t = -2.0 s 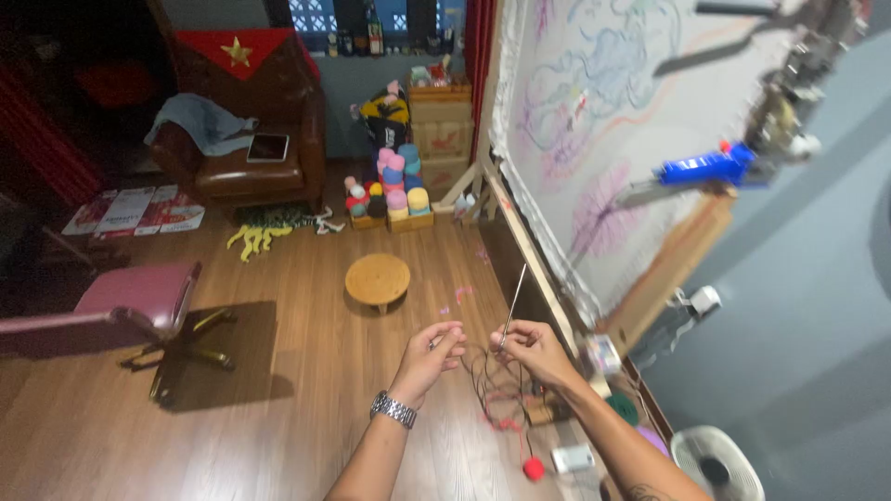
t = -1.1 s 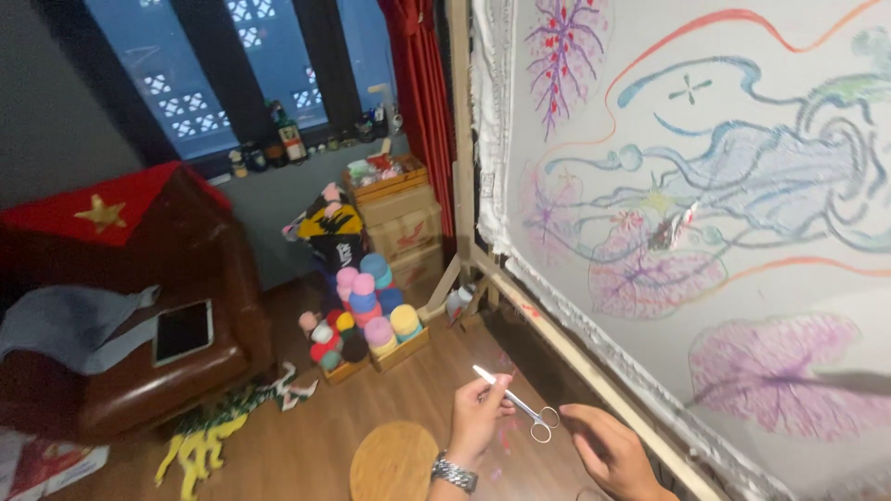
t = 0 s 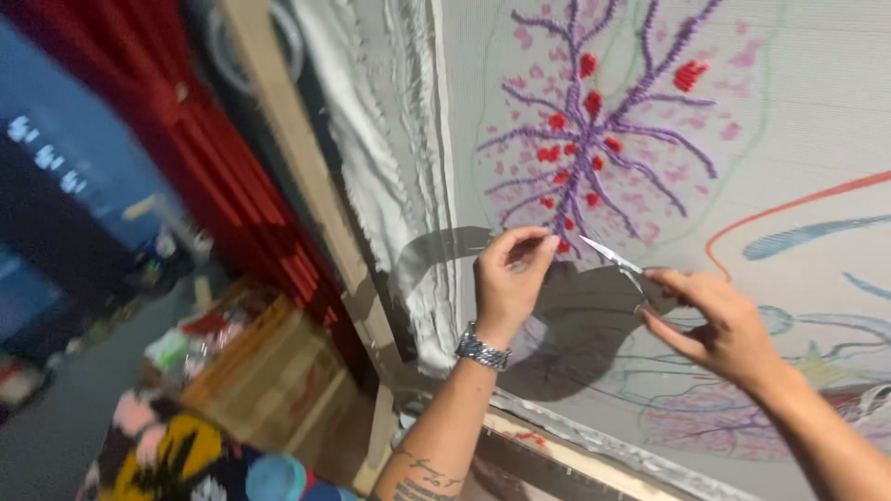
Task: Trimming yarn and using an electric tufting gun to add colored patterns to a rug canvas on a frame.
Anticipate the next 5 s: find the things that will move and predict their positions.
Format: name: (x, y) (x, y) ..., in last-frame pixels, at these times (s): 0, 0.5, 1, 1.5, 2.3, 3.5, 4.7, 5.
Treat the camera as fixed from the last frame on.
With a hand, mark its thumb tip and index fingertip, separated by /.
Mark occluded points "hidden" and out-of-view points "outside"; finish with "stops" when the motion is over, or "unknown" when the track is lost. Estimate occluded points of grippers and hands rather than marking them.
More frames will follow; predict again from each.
small silver scissors: (626, 266) (639, 242) (617, 245) (607, 239) (602, 243) (605, 241) (599, 244) (597, 243)
left hand: (553, 245)/(547, 237) (555, 215)/(537, 207) (540, 216)/(537, 210) (539, 219)/(536, 210) (531, 223)/(529, 222) (542, 222)/(542, 215) (535, 224)/(534, 217) (535, 225)/(535, 218)
right hand: (650, 319)/(650, 274) (669, 269)/(656, 246) (650, 272)/(632, 249) (642, 265)/(623, 243) (632, 273)/(621, 248) (642, 265)/(619, 243) (636, 269)/(614, 245) (635, 269)/(611, 245)

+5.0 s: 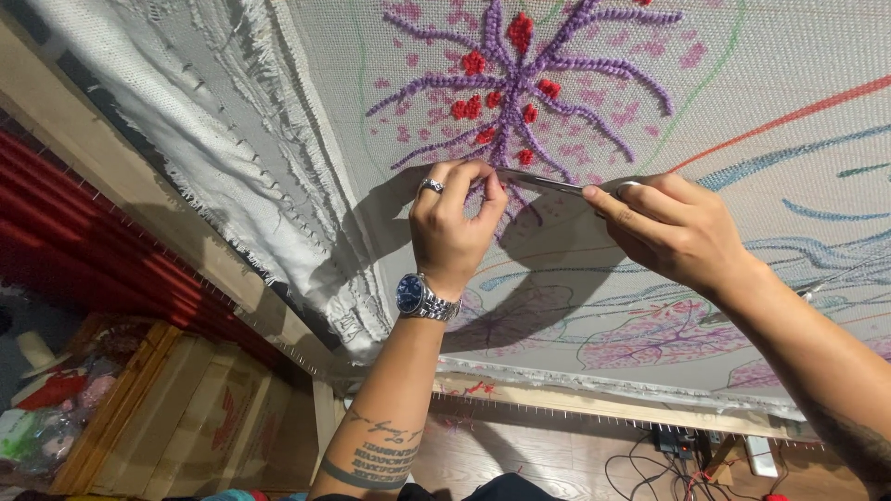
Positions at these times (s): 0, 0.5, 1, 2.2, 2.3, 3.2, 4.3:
small silver scissors: (565, 188) (575, 196) (574, 196) (575, 206) (579, 197) (617, 149) (622, 119)
left hand: (489, 180)/(489, 171) (482, 213)/(478, 218) (494, 186)/(485, 174) (471, 199)/(469, 219) (474, 191)/(469, 215) (511, 135)/(495, 116) (530, 87)/(532, 75)
right hand: (611, 211)/(585, 189) (612, 223)/(595, 195) (616, 217)/(594, 195) (617, 225)/(597, 202) (619, 217)/(600, 196) (663, 177)/(649, 152) (667, 148)/(653, 124)

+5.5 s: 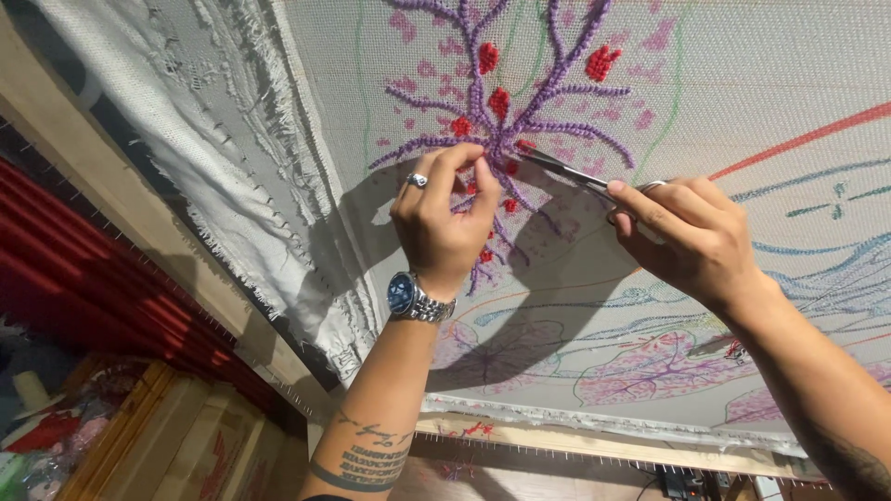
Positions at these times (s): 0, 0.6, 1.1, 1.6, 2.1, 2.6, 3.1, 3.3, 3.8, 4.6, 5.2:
small silver scissors: (588, 180) (569, 193) (567, 184) (563, 179) (562, 182) (568, 187) (558, 184) (562, 193) (572, 173) (603, 159) (609, 172)
left hand: (477, 161)/(478, 147) (489, 167)/(481, 152) (483, 164)/(483, 157) (483, 165)/(478, 151) (478, 170)/(476, 151) (478, 161)/(481, 149) (483, 163)/(483, 155) (480, 180)/(478, 184) (467, 154)/(457, 153) (508, 140)/(502, 124) (519, 133)/(523, 117)
right hand: (624, 209)/(615, 184) (608, 218)/(594, 196) (607, 209)/(589, 187) (600, 207)/(580, 179) (603, 211)/(580, 184) (608, 212)/(588, 187) (594, 215)/(572, 188) (603, 214)/(581, 194) (609, 206)/(597, 177) (642, 197)/(629, 166) (649, 202)/(635, 175)

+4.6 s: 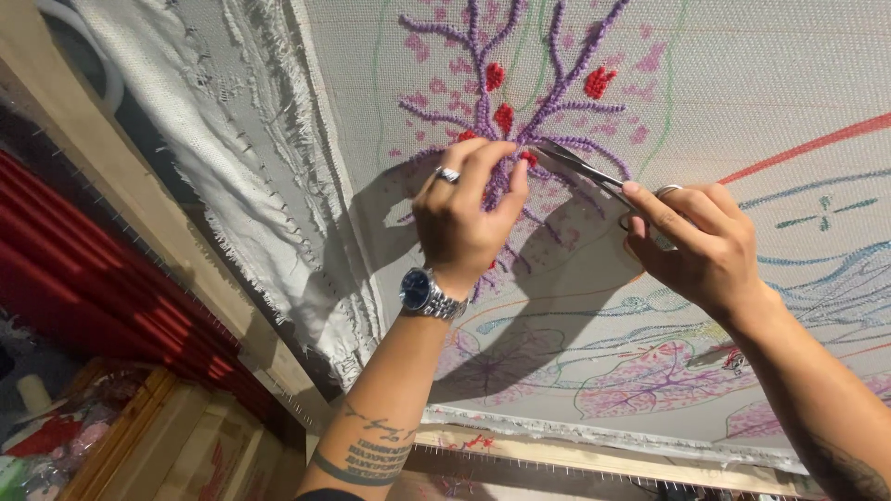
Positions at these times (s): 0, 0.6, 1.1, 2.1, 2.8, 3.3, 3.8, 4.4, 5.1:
small silver scissors: (603, 180) (609, 192) (588, 281) (581, 326) (528, 295) (520, 289) (530, 282) (529, 278) (516, 279)
left hand: (513, 160)/(507, 145) (523, 153)/(527, 139) (550, 308)/(541, 279) (460, 272)/(446, 263) (474, 257)/(467, 249) (472, 256)/(478, 232) (477, 249)/(481, 226) (469, 250)/(479, 222) (469, 253)/(482, 224)
right hand: (641, 216)/(628, 186) (648, 221)/(634, 195) (598, 310)/(594, 282) (555, 310)/(534, 288) (496, 273)/(491, 262) (489, 261)/(483, 248) (494, 256)/(487, 245) (493, 251)/(485, 244) (483, 254)/(481, 243)

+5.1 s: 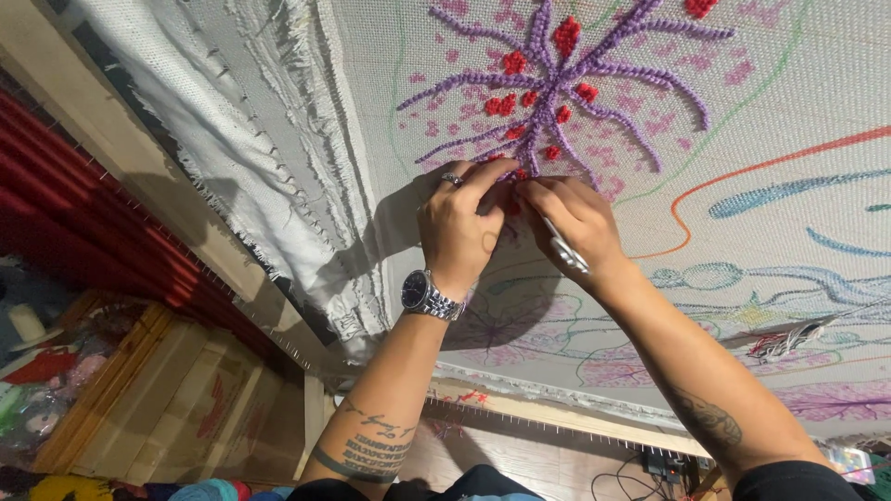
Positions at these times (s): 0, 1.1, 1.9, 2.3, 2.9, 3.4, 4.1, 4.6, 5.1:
small silver scissors: (557, 235) (568, 244) (556, 274) (518, 312) (532, 263) (564, 228) (554, 221) (553, 220) (562, 245)
left hand: (498, 201)/(519, 167) (511, 196)/(520, 166) (512, 208)/(516, 177) (513, 262)/(506, 261) (486, 220)/(491, 218) (496, 200)/(488, 187) (492, 193)/(491, 190) (495, 193)/(494, 191) (463, 209)/(461, 209)
right hand: (521, 202)/(518, 189) (527, 202)/(524, 196) (533, 248)/(523, 240) (517, 292)/(500, 285) (546, 279)/(544, 262) (587, 249)/(579, 235) (586, 244)/(568, 231) (582, 243)/(567, 233) (584, 270)/(580, 247)

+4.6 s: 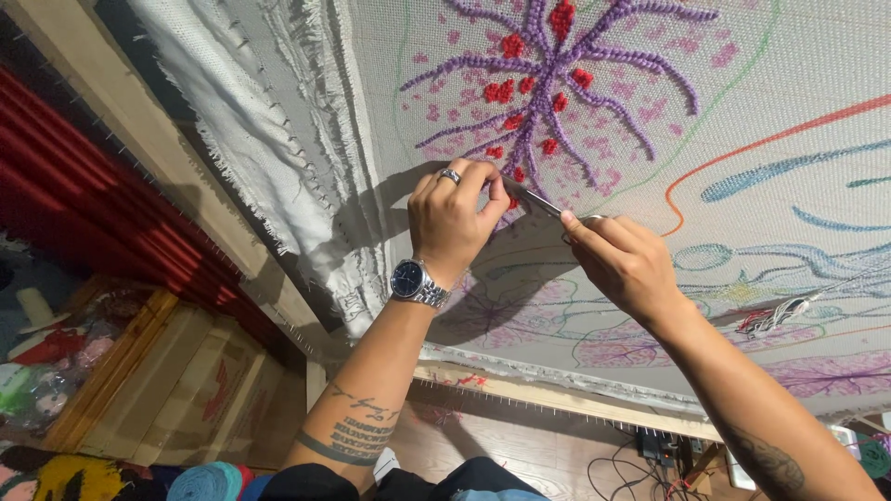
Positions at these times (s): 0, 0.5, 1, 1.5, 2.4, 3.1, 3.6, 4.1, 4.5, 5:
small silver scissors: (551, 207) (560, 233) (528, 266) (546, 298) (473, 453) (507, 489) outside outside outside (648, 498)
left hand: (495, 179)/(494, 178) (463, 195)/(460, 196) (491, 258)/(488, 258) (414, 337)/(408, 323) (429, 414)/(463, 381) (502, 445)/(504, 444) (578, 497)/(575, 500) (515, 465)/(509, 446) (482, 437)/(486, 420) (539, 473)/(550, 454)
right hand: (580, 230)/(565, 219) (581, 257)/(577, 234) (551, 292)/(545, 266) (560, 337)/(563, 302) (455, 496)/(455, 487) outside outside outside outside (678, 489)/(621, 475)

